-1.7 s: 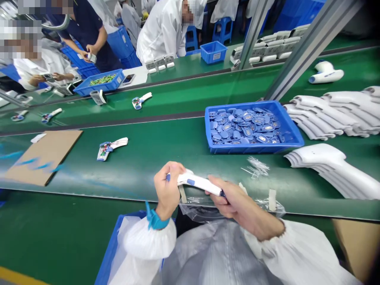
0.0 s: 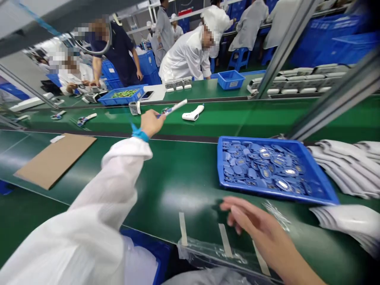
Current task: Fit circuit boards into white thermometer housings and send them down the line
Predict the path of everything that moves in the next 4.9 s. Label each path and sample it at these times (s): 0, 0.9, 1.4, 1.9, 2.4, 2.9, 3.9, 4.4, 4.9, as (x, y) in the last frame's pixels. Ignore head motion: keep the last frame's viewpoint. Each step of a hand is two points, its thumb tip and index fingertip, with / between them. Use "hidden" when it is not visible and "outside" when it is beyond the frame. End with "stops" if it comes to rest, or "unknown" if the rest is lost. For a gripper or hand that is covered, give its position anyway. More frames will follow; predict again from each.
thermometer half with circuit board: (172, 108) (237, 236) (227, 224) (223, 226) (218, 229) (209, 242) (212, 231) (183, 198) (194, 198)
white thermometer cover shell: (353, 220) (353, 220) (325, 227) (295, 235) (216, 220) (212, 233) (215, 222) (184, 193) (195, 192)
small blue oval cap: hidden hidden hidden hidden hidden hidden hidden (228, 164) (221, 185)
left hand: (166, 117)/(161, 118) (234, 229)/(228, 224) (224, 218)/(219, 210) (214, 202)/(223, 212) (230, 239)/(223, 217) (219, 239)/(220, 225) (221, 233)/(216, 220) (183, 204)/(183, 193) (199, 197)/(199, 190)
right hand: (236, 210)/(224, 202) (264, 242)/(260, 241) unknown

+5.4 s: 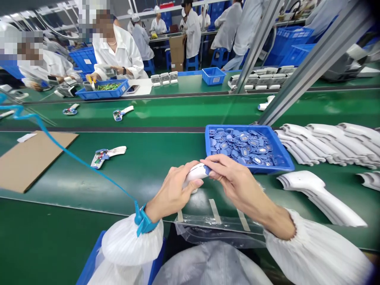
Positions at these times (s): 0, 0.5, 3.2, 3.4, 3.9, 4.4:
thermometer half with circuit board: (197, 175) (200, 172) (193, 104) stops
thermometer half with circuit board: (123, 113) (123, 113) (166, 95) (201, 179) (225, 210) (218, 193)
white thermometer cover shell: (195, 173) (200, 170) (193, 103) stops
left hand: (201, 181)/(202, 165) (202, 178)/(202, 160) (158, 115)/(156, 116) (185, 181)/(185, 176) (226, 211)/(223, 208) (216, 195)/(212, 190)

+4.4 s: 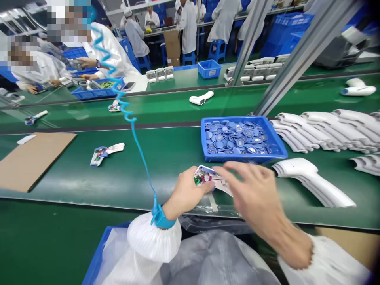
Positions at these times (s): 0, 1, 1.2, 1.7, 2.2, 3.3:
thermometer half with circuit board: (210, 179) (217, 183) (219, 183) (217, 191) (219, 208) (184, 206)
white thermometer cover shell: (313, 175) (233, 187) (218, 189) (216, 191) (218, 209) (192, 202)
left hand: (212, 184)/(208, 180) (213, 177)/(218, 178) (217, 183)/(216, 179) (212, 195)/(204, 175) (204, 205)/(201, 183) (200, 198)/(199, 191)

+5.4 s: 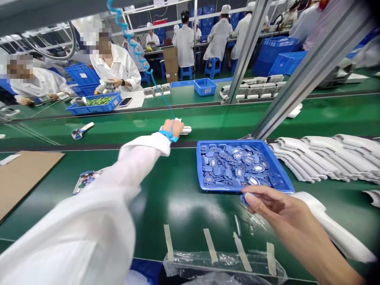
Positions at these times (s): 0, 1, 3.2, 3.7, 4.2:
thermometer half with circuit board: hidden (185, 282) (148, 135) stops
thermometer half with circuit board: (182, 128) (128, 195) stops
thermometer half with circuit board: (82, 131) (82, 131) (123, 127) (128, 143) (181, 225)
white thermometer cover shell: hidden (186, 275) (147, 133) stops
small blue oval cap: (245, 200) (203, 225) hidden hidden hidden
left hand: (183, 135)/(181, 130) (209, 245)/(197, 237) (136, 128)/(130, 129) (126, 138)/(123, 143) (182, 226)/(178, 213)
right hand: (244, 197)/(241, 191) (206, 232)/(198, 223) unknown

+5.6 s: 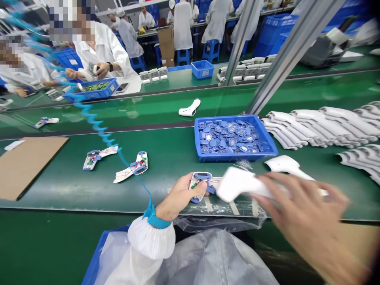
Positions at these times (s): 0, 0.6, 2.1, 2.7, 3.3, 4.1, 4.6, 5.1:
thermometer half with circuit board: (208, 185) (210, 194) (189, 202) (193, 198) (174, 183) (182, 171) (190, 169) (195, 186)
white thermometer cover shell: (252, 184) (211, 188) (198, 198) (198, 192) (177, 180) (184, 167) (191, 166) (196, 185)
small blue oval cap: hidden hidden hidden hidden (207, 139) (200, 154) (206, 159) (181, 181)
left hand: (210, 182)/(211, 179) (213, 200)/(205, 175) (209, 199)/(206, 187) (212, 195)/(208, 187) (184, 187)/(179, 179) (195, 165)/(196, 167) (199, 170)/(201, 163) (189, 169)/(184, 184)
right hand: (261, 195)/(259, 181) (212, 199)/(209, 186) (197, 168)/(207, 190) (203, 162)/(208, 184) (209, 142)/(209, 143) (203, 157)/(199, 158) (205, 162)/(198, 158) (207, 191)/(206, 187)

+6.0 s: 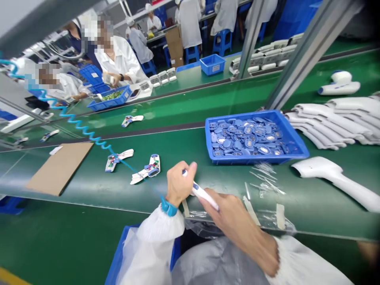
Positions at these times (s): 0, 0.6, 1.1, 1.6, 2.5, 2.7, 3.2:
thermometer half with circuit board: (199, 191) (165, 100) stops
thermometer half with circuit board: (132, 120) (143, 119) (156, 118) (228, 200) (227, 193) (223, 190) (221, 198)
white thermometer cover shell: (200, 190) (165, 98) stops
white thermometer cover shell: (335, 177) (335, 177) (335, 177) (335, 177) (342, 176) (342, 173) (226, 191)

